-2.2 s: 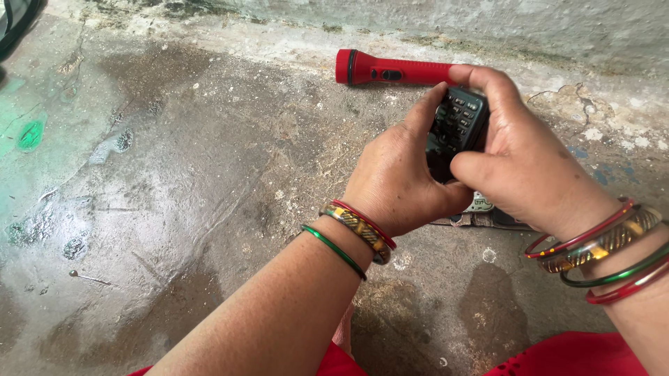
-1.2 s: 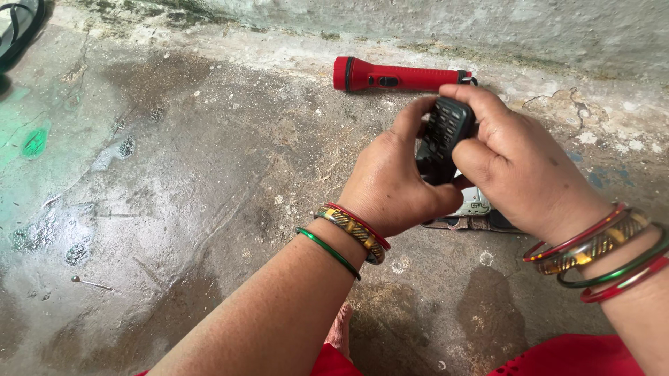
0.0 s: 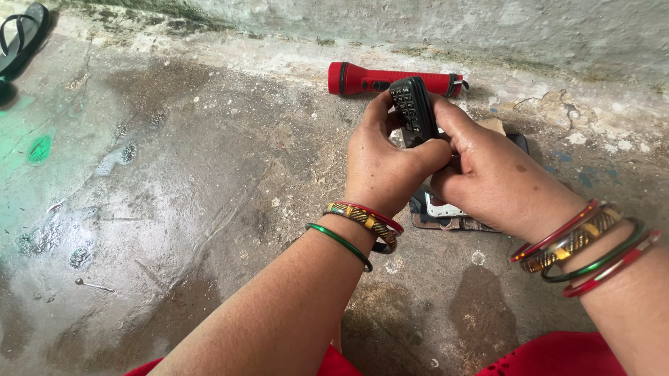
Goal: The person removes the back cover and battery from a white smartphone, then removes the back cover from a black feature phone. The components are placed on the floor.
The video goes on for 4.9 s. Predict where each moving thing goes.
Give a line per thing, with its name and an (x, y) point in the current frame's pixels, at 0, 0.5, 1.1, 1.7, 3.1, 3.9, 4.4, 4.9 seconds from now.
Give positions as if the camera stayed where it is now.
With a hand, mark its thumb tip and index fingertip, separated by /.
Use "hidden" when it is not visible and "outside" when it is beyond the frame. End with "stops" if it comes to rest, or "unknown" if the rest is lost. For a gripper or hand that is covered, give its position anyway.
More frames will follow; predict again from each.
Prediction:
black feature phone: (417, 120) (410, 122) (402, 125) (403, 124) (397, 119) (425, 135) (431, 131) (434, 139)
left hand: (443, 144)/(398, 92) (435, 141)/(409, 109) (432, 145)/(410, 124) (436, 147)/(377, 93) (426, 139)/(412, 122) (449, 166)/(433, 134) (452, 173)/(426, 131) (446, 183)/(427, 150)
right hand: (434, 184)/(408, 118) (443, 170)/(415, 134) (430, 185)/(413, 147) (432, 185)/(412, 112) (421, 185)/(406, 94) (445, 158)/(419, 92) (451, 148)/(431, 93) (454, 144)/(433, 109)

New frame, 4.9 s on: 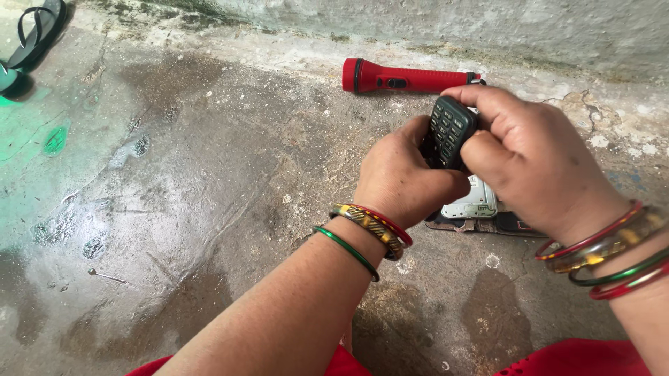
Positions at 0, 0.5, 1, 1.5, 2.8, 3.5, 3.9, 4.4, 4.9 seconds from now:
black feature phone: (448, 136) (421, 126) (405, 113) (409, 122) (357, 169) (399, 161) (396, 161) (409, 144) (442, 97)
black feature phone back cover: hidden hidden (418, 115) (436, 99) (408, 185) (486, 150) (473, 161) (453, 182) (453, 182)
stack of opened white smartphone, gold cover, battery and case: (476, 198) (476, 198) (476, 198) (476, 198) (476, 198) (588, 173) stops
left hand: (460, 181)/(441, 147) (442, 141)/(425, 108) (420, 129)/(419, 110) (401, 96)/(399, 93) (346, 152)/(345, 151) (390, 147)/(383, 140) (387, 145)/(385, 140) (398, 130)/(398, 123) (416, 81)/(446, 73)
right hand: (470, 141)/(448, 105) (444, 142)/(435, 92) (428, 169)/(405, 114) (438, 143)/(431, 90) (433, 195)/(431, 152) (507, 164)/(511, 130) (480, 179)/(477, 144) (430, 170)/(438, 141) (440, 149)/(458, 64)

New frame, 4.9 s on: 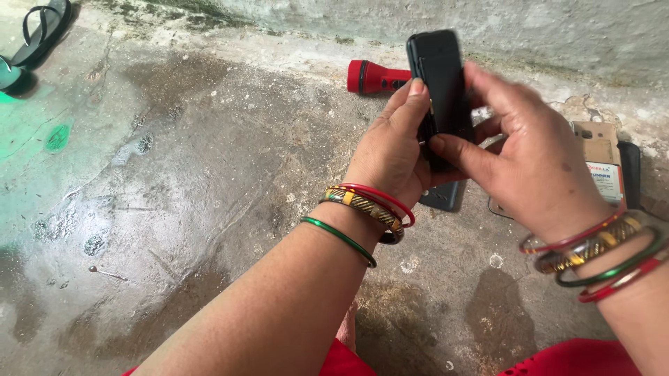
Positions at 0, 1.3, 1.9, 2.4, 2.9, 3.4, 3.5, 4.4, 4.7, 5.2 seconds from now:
black feature phone: (443, 99) (445, 121) (443, 134) (439, 132) (436, 136) (440, 135) (438, 137) (403, 164) (406, 168) (401, 178)
left hand: (418, 84)/(447, 77) (422, 103)/(448, 111) (428, 113)/(443, 116) (424, 112)/(437, 112) (413, 111)/(435, 118) (414, 113)/(436, 117) (413, 112)/(440, 127) (374, 150)/(392, 150) (378, 156)/(396, 153) (374, 164)/(393, 160)
right hand: (441, 149)/(458, 68) (447, 164)/(457, 86) (424, 177)/(450, 102) (438, 165)/(438, 112) (446, 147)/(450, 111) (443, 150)/(451, 112) (442, 152)/(453, 112) (433, 186)/(425, 134) (435, 187)/(424, 139) (432, 190)/(422, 146)

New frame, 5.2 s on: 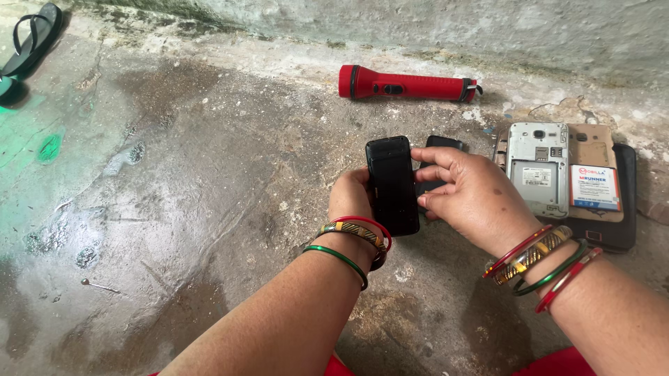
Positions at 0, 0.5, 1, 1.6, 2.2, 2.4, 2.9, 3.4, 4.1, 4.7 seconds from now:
black feature phone: (392, 185) (422, 148) (436, 119) (437, 136) (439, 152) (426, 150) (427, 152) (430, 158) (431, 144) (411, 157)
left hand: (365, 171)/(384, 166) (396, 128)/(429, 138) (412, 96)/(446, 117) (417, 113)/(438, 124) (417, 129)/(440, 154) (405, 125)/(428, 147) (411, 130)/(430, 146) (413, 133)/(430, 150) (393, 114)/(407, 121) (379, 123)/(417, 138)
right hand: (423, 197)/(412, 153) (433, 179)/(432, 113) (451, 146)/(455, 90) (439, 164)/(452, 107) (444, 161)/(453, 117) (427, 186)/(445, 120) (434, 180)/(442, 122) (432, 181)/(442, 128) (447, 148)/(449, 145) (419, 178)/(411, 132)

